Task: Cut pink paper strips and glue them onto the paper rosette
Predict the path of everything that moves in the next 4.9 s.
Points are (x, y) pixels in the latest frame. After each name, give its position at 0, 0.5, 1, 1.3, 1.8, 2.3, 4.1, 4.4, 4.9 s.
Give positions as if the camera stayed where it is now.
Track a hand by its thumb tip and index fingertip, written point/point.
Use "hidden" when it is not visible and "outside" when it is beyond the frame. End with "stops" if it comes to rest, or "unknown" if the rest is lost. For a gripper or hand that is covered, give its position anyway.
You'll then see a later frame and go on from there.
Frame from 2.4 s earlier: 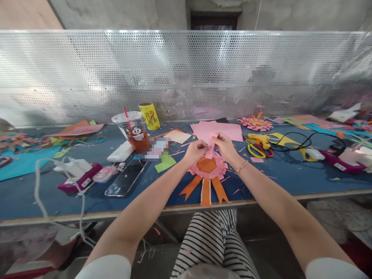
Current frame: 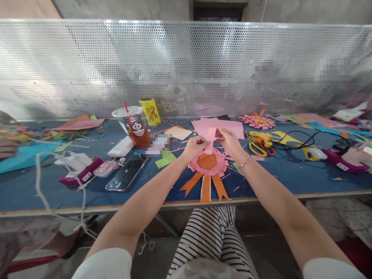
pink paper strip: (210, 140) (209, 140) (207, 138) (207, 138) (207, 140) (208, 142) (204, 136) (204, 134) (204, 133)
yellow hot glue gun: (261, 137) (260, 137) (259, 137) (259, 138) (246, 117) (236, 124) hidden (273, 128) (286, 137)
left hand: (211, 142)/(206, 146) (211, 142)/(205, 145) (207, 140)/(204, 142) (206, 141)/(203, 142) (207, 142)/(203, 142) (209, 144)/(206, 141) (204, 138)/(201, 138) stops
right hand: (219, 129)/(217, 131) (249, 117)/(251, 122) (258, 138)/(265, 137) (261, 141)/(264, 140) (239, 127)/(244, 121) (235, 131)/(239, 123) unknown

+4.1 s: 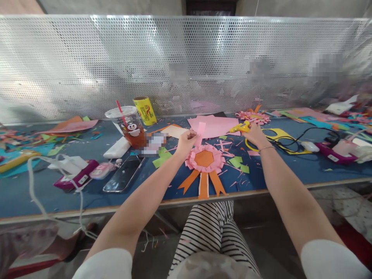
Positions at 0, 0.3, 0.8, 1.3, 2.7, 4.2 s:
pink paper strip: (200, 134) (200, 132) (199, 131) (205, 134) (218, 126) (231, 115)
pink and orange paper rosette: (205, 160) (205, 160) (205, 160) (205, 160) (205, 155) (210, 137)
yellow hot glue gun: hidden (267, 124) (279, 132) (279, 132) (279, 132) hidden
left hand: (201, 136)/(197, 136) (200, 135)/(197, 136) (201, 134)/(198, 136) (199, 134)/(198, 135) (200, 146)/(203, 136) (204, 142)/(199, 138)

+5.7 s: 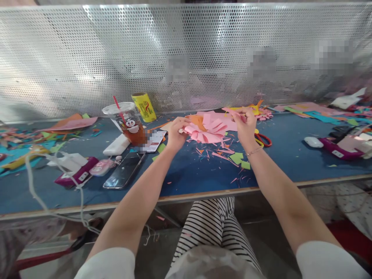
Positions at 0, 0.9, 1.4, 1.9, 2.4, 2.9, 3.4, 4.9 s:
pink paper strip: (234, 113) (229, 116) (234, 121) (230, 117) (230, 116) (227, 117) (223, 117) (235, 120)
pink and orange paper rosette: (206, 127) (201, 120) (203, 122) (205, 125) (204, 124) (206, 125) (211, 133) (205, 123)
left hand: (192, 129)/(192, 129) (194, 127)/(191, 123) (194, 128)/(191, 127) (195, 131)/(193, 128) (195, 131)/(192, 126) (195, 131)/(193, 125) (195, 133)/(198, 134) (196, 131)/(194, 129)
right hand: (234, 114)/(236, 113) (225, 121)/(226, 118) (218, 128)/(218, 124) (218, 128)/(218, 124) (219, 128)/(218, 123) (222, 126)/(220, 120) (226, 121)/(224, 116) (222, 123)/(218, 120)

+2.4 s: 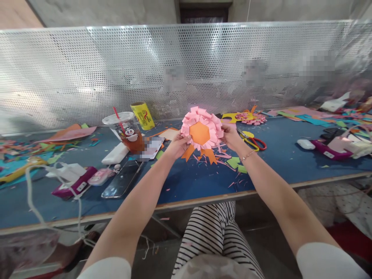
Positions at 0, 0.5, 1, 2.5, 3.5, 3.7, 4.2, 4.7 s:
pink and orange paper rosette: (201, 131) (202, 132) (207, 139) (202, 130) stops
left hand: (192, 137)/(189, 133) (192, 138)/(190, 132) (193, 140)/(195, 141) (193, 137)/(191, 136) stops
right hand: (215, 134)/(215, 129) (218, 132)/(216, 126) (222, 127)/(219, 123) (218, 129)/(214, 127) (219, 128)/(216, 127) (219, 129)/(215, 127) (220, 130)/(217, 127) (223, 124)/(218, 124)

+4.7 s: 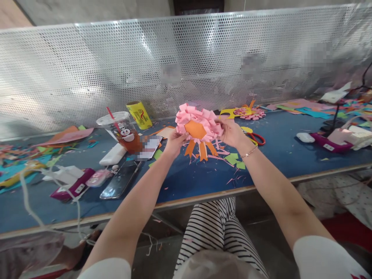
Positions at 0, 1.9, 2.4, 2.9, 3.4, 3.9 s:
pink and orange paper rosette: (197, 127) (182, 140) (184, 140) (189, 133) (193, 124) (193, 124)
right hand: (219, 121)/(214, 121) (199, 150)/(184, 148) (200, 149)/(186, 145) (207, 136)/(205, 130) (217, 125)/(214, 119) (216, 125)/(214, 118)

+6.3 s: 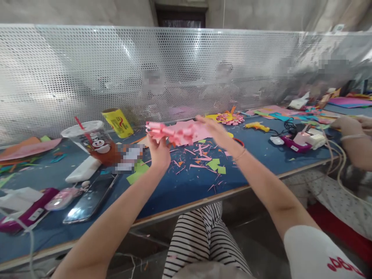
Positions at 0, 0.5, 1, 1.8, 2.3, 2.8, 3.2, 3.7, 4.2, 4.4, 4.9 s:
pink and orange paper rosette: (170, 134) (181, 166) stops
yellow hot glue gun: (257, 126) (257, 126) (253, 124) (207, 120) (189, 143) (190, 145) (190, 144) (193, 142) (193, 140) (195, 138) (196, 137)
left hand: (168, 135)/(166, 131) (161, 178)/(172, 178) (191, 153)/(187, 145) (172, 167)/(175, 162) (168, 169)/(171, 168) (168, 169)/(171, 168) (168, 170)/(171, 168) (168, 170)/(171, 168) (168, 170)/(172, 167) (171, 169)/(173, 165) (176, 156)/(174, 152)
right hand: (207, 126)/(198, 121) (263, 133)/(269, 128) (265, 127)/(265, 125) (219, 130)/(216, 123) (198, 149)/(199, 143) (200, 151)/(199, 145) (201, 149)/(199, 144) (206, 146)/(202, 143) (208, 144)/(205, 143) (205, 144)/(205, 138) (202, 145)/(205, 134)

